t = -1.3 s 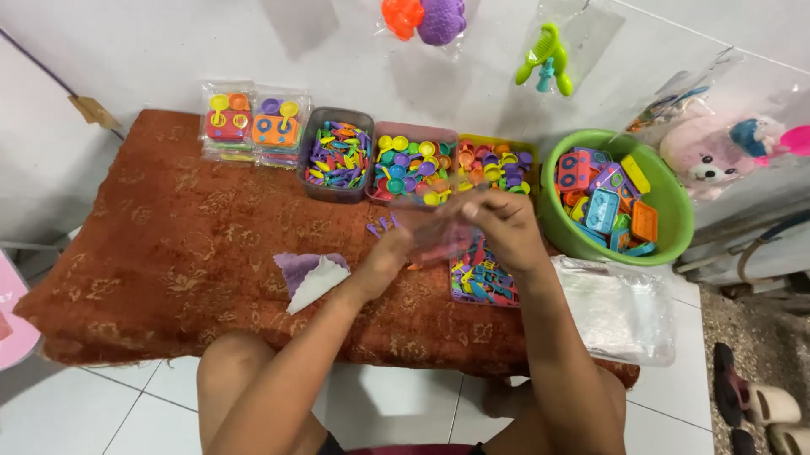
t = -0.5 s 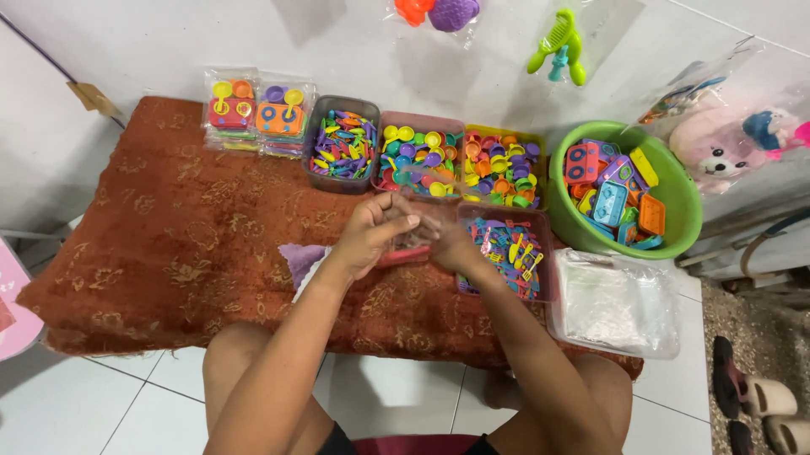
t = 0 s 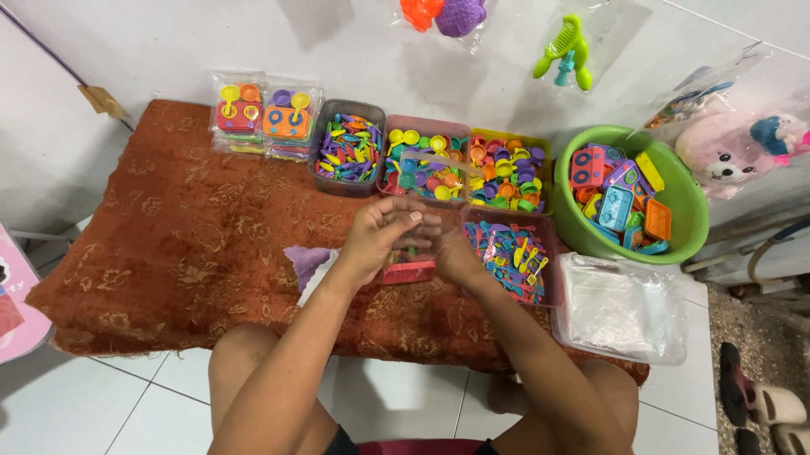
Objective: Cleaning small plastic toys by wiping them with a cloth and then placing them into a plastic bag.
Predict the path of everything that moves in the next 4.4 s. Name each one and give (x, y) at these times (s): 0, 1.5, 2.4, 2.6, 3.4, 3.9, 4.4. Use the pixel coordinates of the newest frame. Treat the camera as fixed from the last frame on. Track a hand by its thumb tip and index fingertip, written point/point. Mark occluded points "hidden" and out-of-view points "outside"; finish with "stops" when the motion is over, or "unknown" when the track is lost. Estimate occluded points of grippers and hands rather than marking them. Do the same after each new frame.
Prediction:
clear plastic bag: (424, 209) (465, 245) (459, 248) (467, 248) (487, 256) (489, 256) (489, 249)
red toy stove: (408, 269) (441, 283) (444, 286) (449, 286) (459, 314) stops
pair of orange toy carrots: hidden (485, 213) (473, 220) (489, 219) (519, 208) (505, 227) (502, 224)
left hand: (422, 217)/(424, 208) (461, 251)/(463, 241) (460, 253)/(464, 238) (470, 271)/(472, 246) (463, 299)/(486, 277) stops
right hand: (425, 247)/(424, 204) (491, 218)/(492, 213) (466, 223)/(464, 208) (479, 216)/(473, 200) (517, 205)/(510, 197) (518, 202)/(509, 200) (507, 204)/(500, 205)

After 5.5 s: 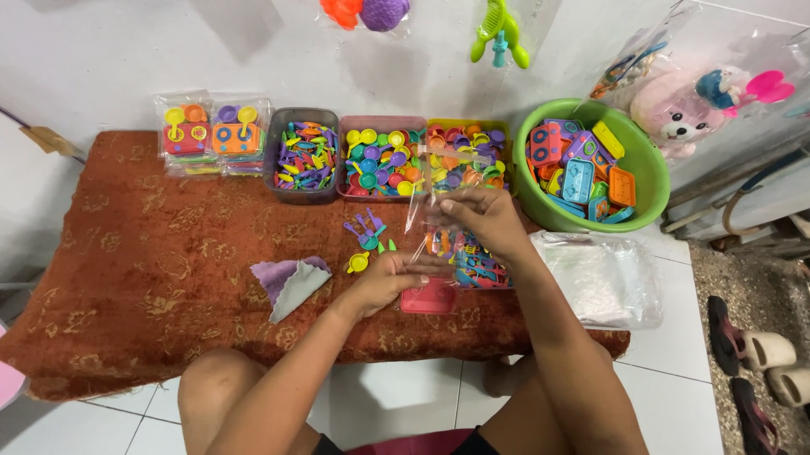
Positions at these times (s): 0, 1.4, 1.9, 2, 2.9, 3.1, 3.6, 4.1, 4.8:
clear plastic bag: (442, 230) (437, 218) (437, 212) (437, 211) (440, 207) (440, 206) (441, 207) (436, 206) (443, 207)
red toy stove: (428, 296) (429, 278) (426, 270) (425, 269) (423, 264) stops
pair of orange toy carrots: (438, 238) (429, 247) (422, 242) (420, 240) (421, 237) (422, 236) (427, 242) (424, 236) (427, 249)
left hand: (427, 284)/(442, 262) (423, 272)/(428, 256) (417, 265)/(421, 252) (416, 264)/(420, 252) (417, 253)/(415, 238) (416, 253)/(413, 240) (418, 258)/(420, 241) (404, 243)/(411, 235) (408, 239)/(418, 232)
right hand: (445, 204)/(439, 196) (440, 208)/(434, 207) (424, 242)/(424, 229) (429, 240)/(426, 225) (429, 230)/(428, 219) (432, 229)/(430, 217) (422, 233)/(424, 213) (427, 220)/(428, 207) (438, 214)/(438, 200)

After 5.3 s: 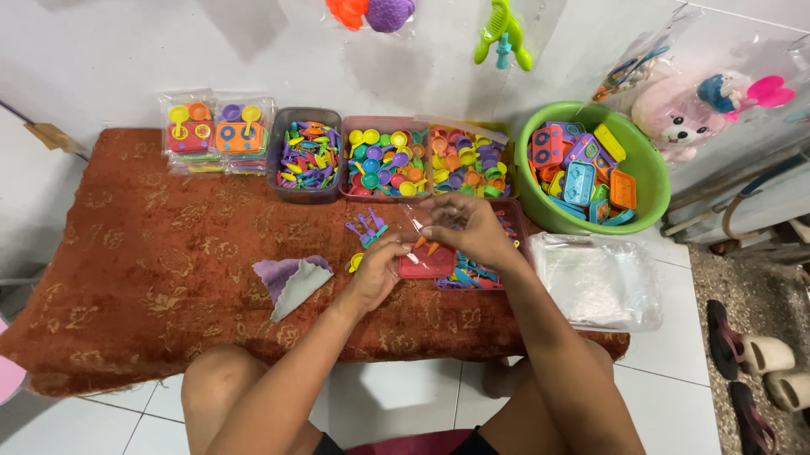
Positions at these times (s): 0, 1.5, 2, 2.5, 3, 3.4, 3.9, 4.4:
clear plastic bag: (443, 209) (440, 210) (377, 199) (365, 193) (365, 194) (369, 196) (371, 201) (426, 220)
red toy stove: (427, 262) (420, 253) (363, 235) (357, 241) (358, 241) (362, 244) (366, 247) (404, 270)
pair of orange toy carrots: (427, 245) (416, 255) (362, 243) (354, 251) (354, 251) (356, 253) (360, 255) hidden
pair of green toy vegetables: (383, 249) (383, 249) (383, 249) (383, 249) (394, 246) (403, 243) (414, 239) (490, 166)
left hand: (410, 246)/(420, 235) (412, 237)/(427, 220) (351, 205)/(371, 199) (344, 198)/(359, 194) (345, 198)/(364, 196) (345, 199)/(363, 196) (352, 205)/(366, 200) (406, 239)/(414, 235)
right hand: (427, 236)/(425, 208) (432, 223)/(432, 214) (404, 248)/(402, 209) (387, 272)/(377, 262) (391, 267)/(382, 262) (402, 276)/(398, 270) (430, 237)/(421, 231) (504, 172)/(517, 162)

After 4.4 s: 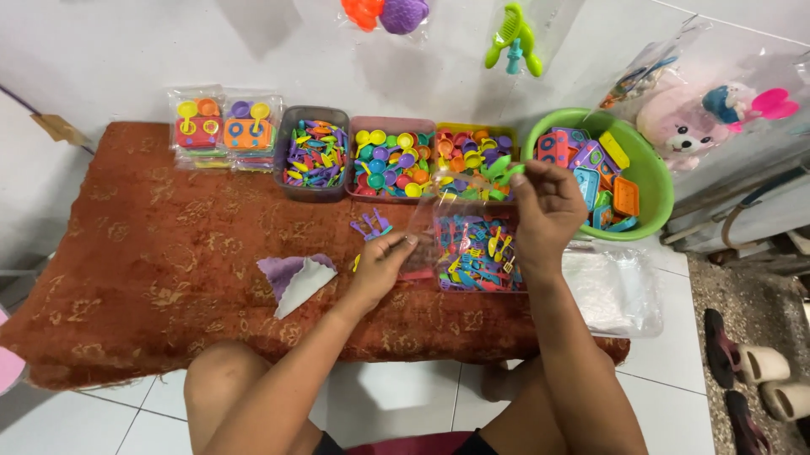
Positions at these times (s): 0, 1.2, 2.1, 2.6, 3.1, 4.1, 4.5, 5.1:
clear plastic bag: (437, 221) (435, 227) (448, 228) (438, 220) (428, 224) (432, 237) stops
red toy stove: (413, 270) (418, 273) (427, 285) (422, 278) (423, 275) (429, 271) stops
pair of orange toy carrots: hidden hidden (418, 296) (415, 287) (420, 285) (420, 276) stops
pair of green toy vegetables: (504, 169) (441, 209) (442, 243) (429, 236) stops
left hand: (416, 240)/(423, 236) (414, 239)/(425, 229) (427, 285)/(443, 257) (422, 274)/(432, 243) (418, 265)/(428, 242) (426, 262)/(428, 246) (422, 260)/(423, 248) (422, 256)/(423, 239)
right hand: (517, 176)/(530, 166) (448, 208)/(447, 182) (476, 185)/(464, 189) (448, 214)/(443, 212) (438, 229)/(441, 216) (423, 240)/(426, 221) (420, 237)/(423, 216) (422, 226)/(425, 210)

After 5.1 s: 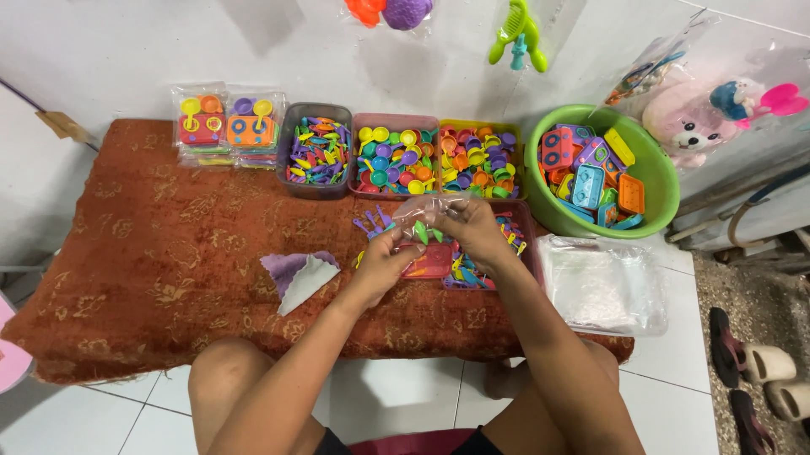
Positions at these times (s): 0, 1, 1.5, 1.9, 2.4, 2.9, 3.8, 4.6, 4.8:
pair of green toy vegetables: (428, 233) (431, 235) (431, 236) (433, 238) (434, 245) (431, 244) (429, 245) (434, 251) (428, 253)
right hand: (423, 221)/(427, 205) (440, 222)/(438, 210) (440, 228)/(437, 217) (433, 230)/(432, 217) (430, 240)/(435, 230) (432, 243)/(434, 230) (430, 240)/(433, 227) (430, 228)/(432, 221) (428, 231)/(431, 222)

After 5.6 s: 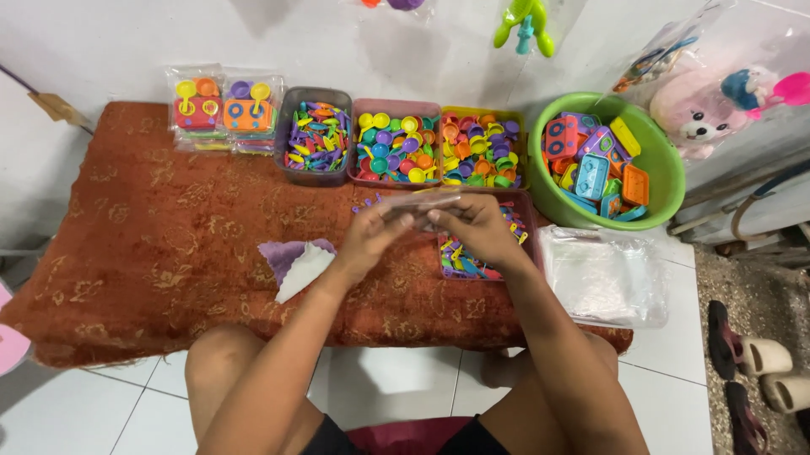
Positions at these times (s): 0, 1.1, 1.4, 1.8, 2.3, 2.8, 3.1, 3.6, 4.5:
clear plastic bag: (420, 209) (328, 181) (388, 216) (426, 222) (430, 229) (427, 233) (423, 241) (423, 237) (423, 245)
red toy stove: (421, 222) (327, 229) (376, 262) (414, 247) (424, 254) (423, 256) (420, 263) stops
bunch of purple toy utensils: (367, 205) (412, 176) (423, 170) (458, 172) (435, 198) (430, 201) (425, 205) (433, 204) (425, 217)
left hand: (416, 217)/(419, 197) (329, 180)/(334, 166) (369, 206)/(381, 186) (421, 236)/(425, 213) (431, 243)/(436, 221) (434, 249)/(438, 220) (424, 247)/(432, 220) (431, 241)/(433, 218) (429, 248)/(429, 217)
right hand: (428, 217)/(422, 209) (360, 213)/(354, 202) (429, 186)/(430, 165) (483, 181)/(498, 147) (455, 197)/(464, 174) (451, 201)/(459, 177) (446, 204)/(451, 181) (451, 202)/(457, 179) (439, 210)/(445, 188)

